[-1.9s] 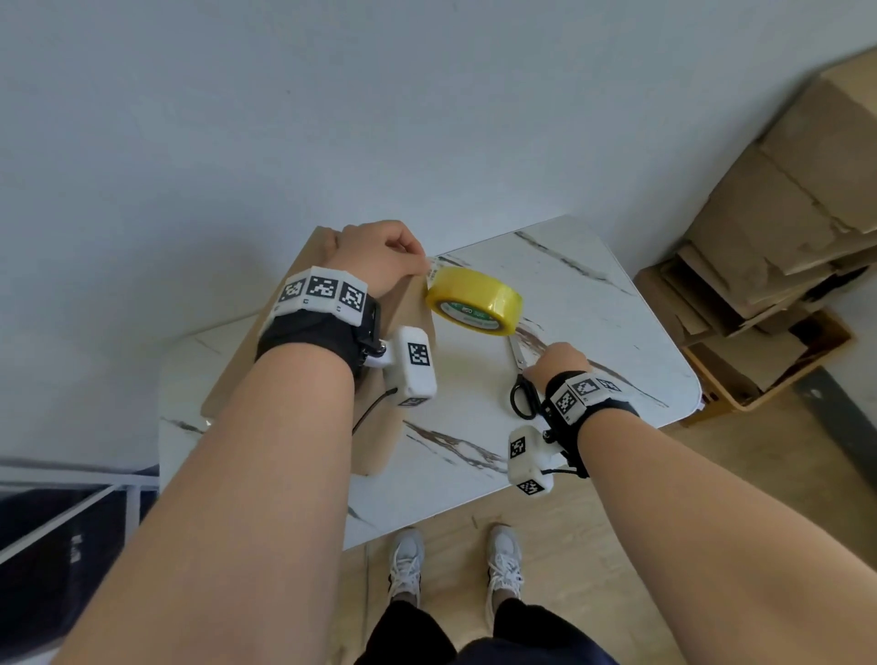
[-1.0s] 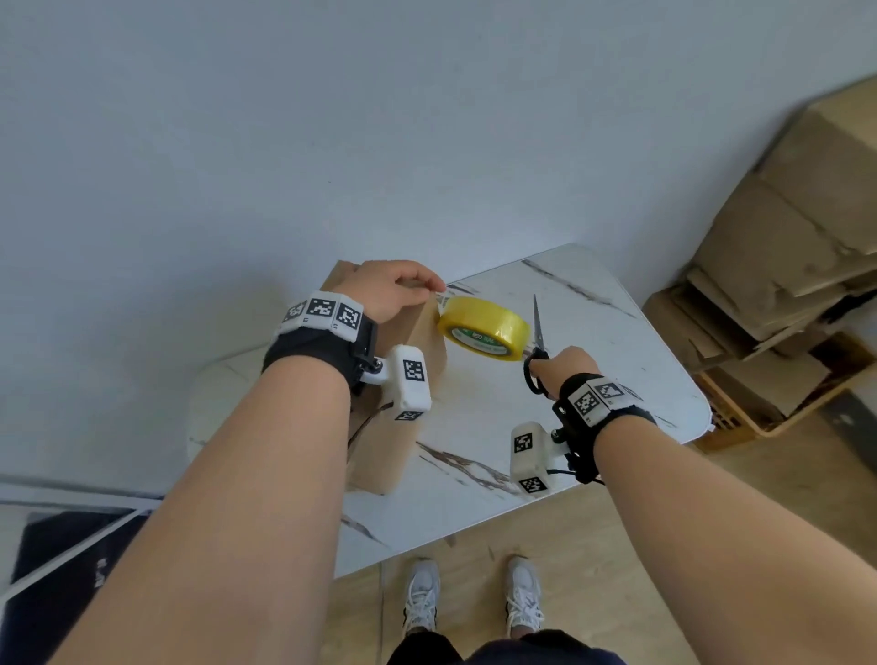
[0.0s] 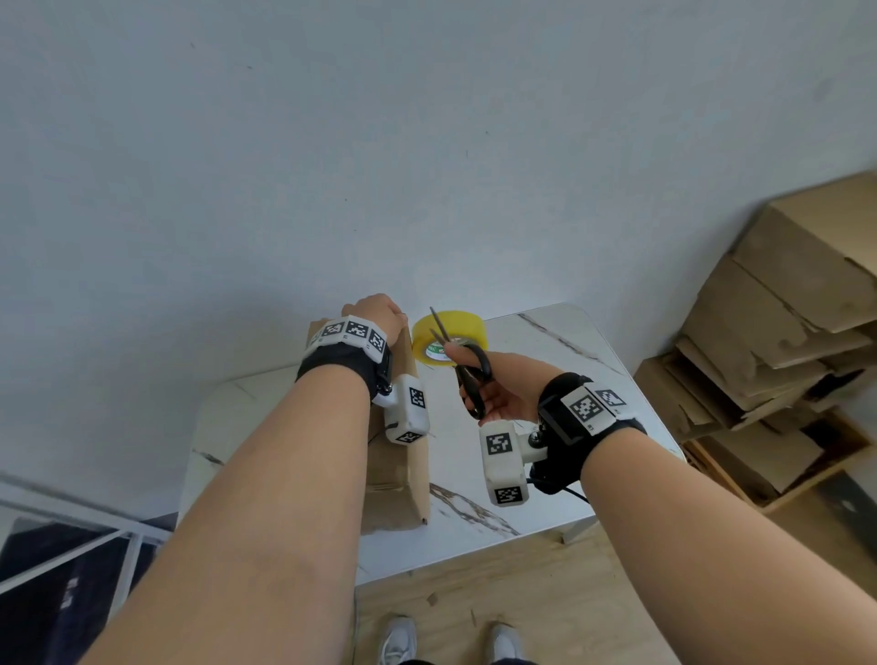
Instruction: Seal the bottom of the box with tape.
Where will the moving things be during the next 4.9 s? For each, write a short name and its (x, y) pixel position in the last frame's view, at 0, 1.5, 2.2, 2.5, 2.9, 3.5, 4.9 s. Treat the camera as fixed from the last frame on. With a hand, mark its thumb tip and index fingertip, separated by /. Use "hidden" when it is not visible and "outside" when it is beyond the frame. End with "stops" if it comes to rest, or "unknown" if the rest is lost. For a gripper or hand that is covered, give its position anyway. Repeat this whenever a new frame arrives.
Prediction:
yellow tape roll: (449, 337) (452, 307) (460, 303) (457, 302) (451, 300) (466, 299) (477, 303)
black-handled scissors: (462, 363) (458, 350) (461, 348) (464, 353) (465, 365) (538, 425) (512, 436)
left hand: (402, 315)/(398, 318) (450, 329)/(444, 311) (442, 332)/(433, 316) (441, 327)/(427, 311) (439, 317)/(419, 303) (453, 309)/(434, 300) (464, 321)/(450, 307)
right hand: (437, 353)/(462, 393) (435, 350)/(456, 371) (438, 350)/(459, 368) (444, 359)/(465, 376) (446, 377)/(474, 403) (522, 431)/(557, 441) (488, 337)/(487, 299)

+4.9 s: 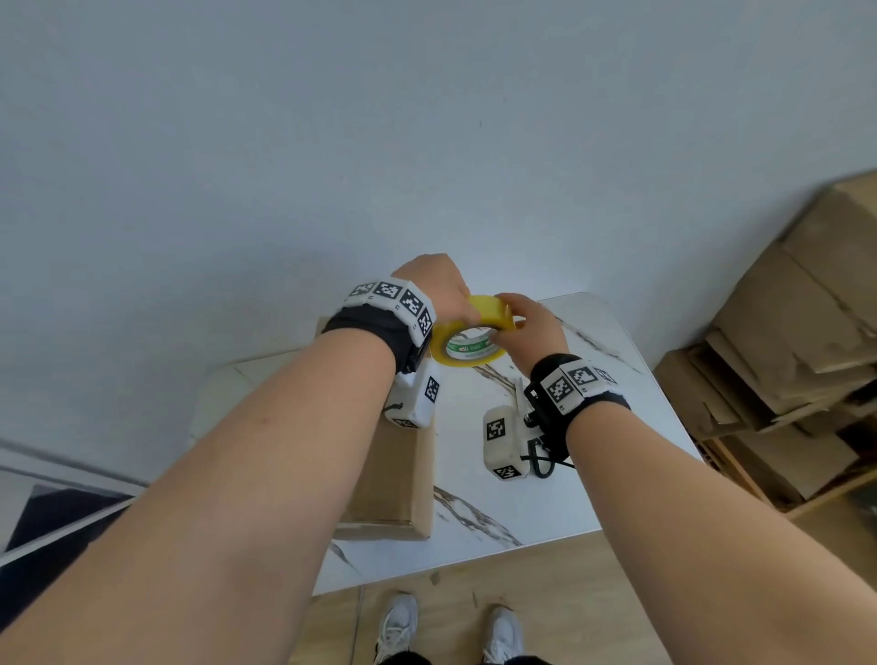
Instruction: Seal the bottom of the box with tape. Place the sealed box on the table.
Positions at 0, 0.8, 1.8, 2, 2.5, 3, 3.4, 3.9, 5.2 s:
brown cardboard box: (391, 446) (384, 444) (383, 444) (384, 444) (383, 445) (374, 434) (376, 426) (379, 428) (366, 422)
yellow tape roll: (471, 333) (475, 334) (508, 363) (531, 369) (522, 411) (479, 441) stops
left hand: (469, 322)/(453, 307) (396, 330)/(417, 313) (420, 321)/(425, 317) (421, 321)/(426, 317) (414, 319)/(428, 316) (389, 321)/(415, 295) (391, 332)/(403, 308) (392, 334)/(404, 308) (344, 307)/(338, 285)
right hand: (497, 335)/(498, 293) (501, 342)/(506, 311) (525, 371)/(535, 350) (555, 387)/(555, 365) (535, 434)/(529, 437) (490, 347)/(485, 359) (432, 322)/(435, 321) (423, 325)/(430, 322) (409, 316)/(427, 333)

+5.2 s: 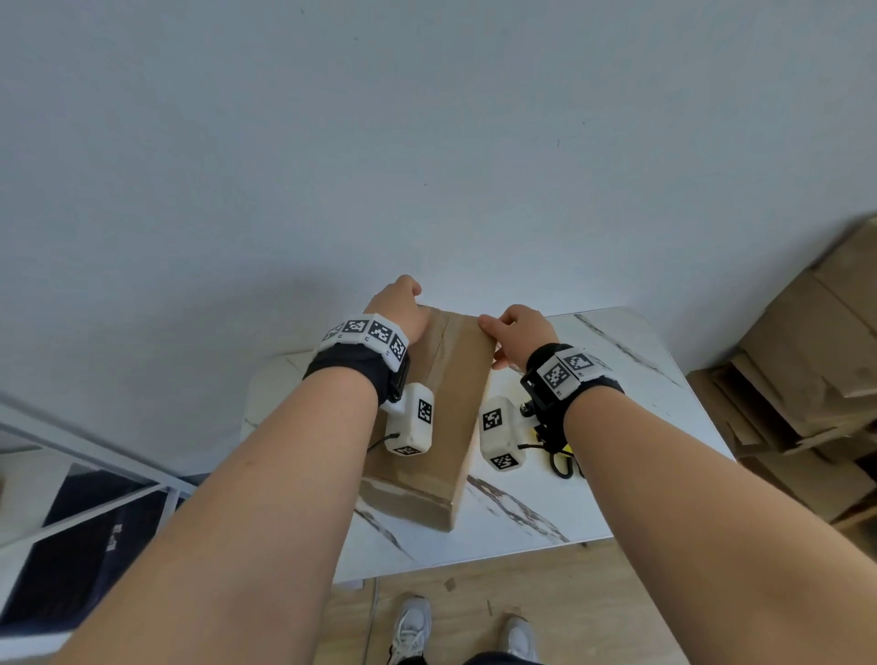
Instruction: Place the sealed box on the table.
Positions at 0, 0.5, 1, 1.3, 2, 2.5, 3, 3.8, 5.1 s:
brown cardboard box: (436, 411) (433, 365) (421, 372) (430, 377) (411, 386) (406, 390) (394, 351) (366, 333) (349, 334)
yellow tape roll: (555, 446) (555, 446) (555, 446) (555, 446) (555, 446) (555, 446) (555, 446) (555, 446) (623, 376)
black-handled scissors: (563, 463) (563, 463) hidden hidden hidden hidden hidden hidden (595, 438)
left hand: (423, 303)/(414, 283) (341, 333)/(311, 321) (347, 371)/(317, 365) (337, 374)/(318, 359) (305, 443)/(318, 438) (322, 442)/(336, 437) (321, 427)/(323, 420) (328, 413)/(324, 406) (589, 467)/(581, 440)
right hand: (482, 315)/(497, 332) (506, 330)/(521, 352) (497, 357)/(503, 378) (501, 372)/(510, 386) (505, 426)/(499, 420) (473, 420)/(478, 412) (451, 412)/(468, 387) (498, 402)/(496, 379) (635, 404)/(616, 390)

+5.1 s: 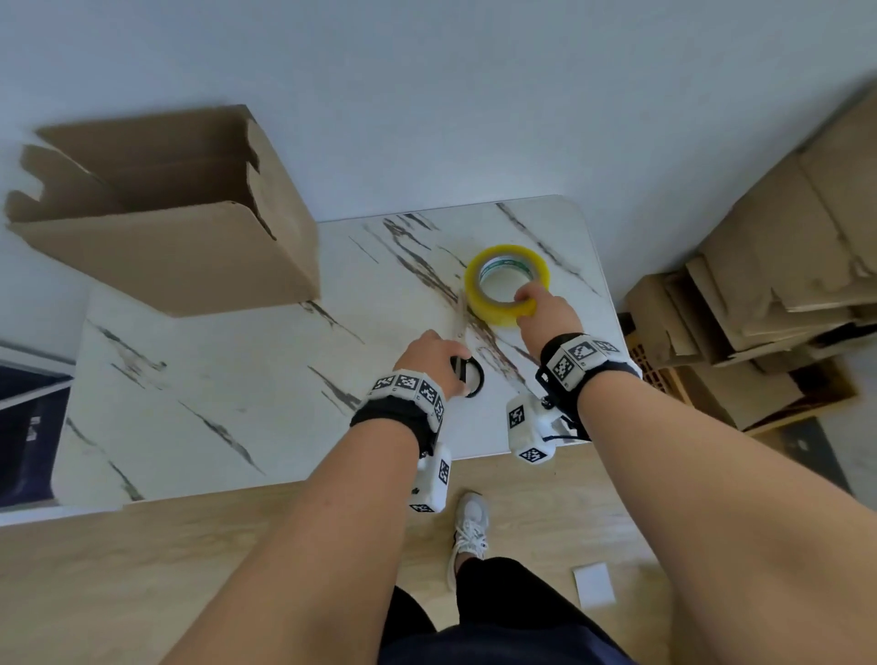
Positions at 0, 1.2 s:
yellow tape roll: (507, 284) (485, 219)
black-handled scissors: (465, 357) (418, 247)
left hand: (465, 386)/(467, 355) (432, 285)/(423, 272)
right hand: (534, 316)/(518, 298) (514, 266)/(498, 247)

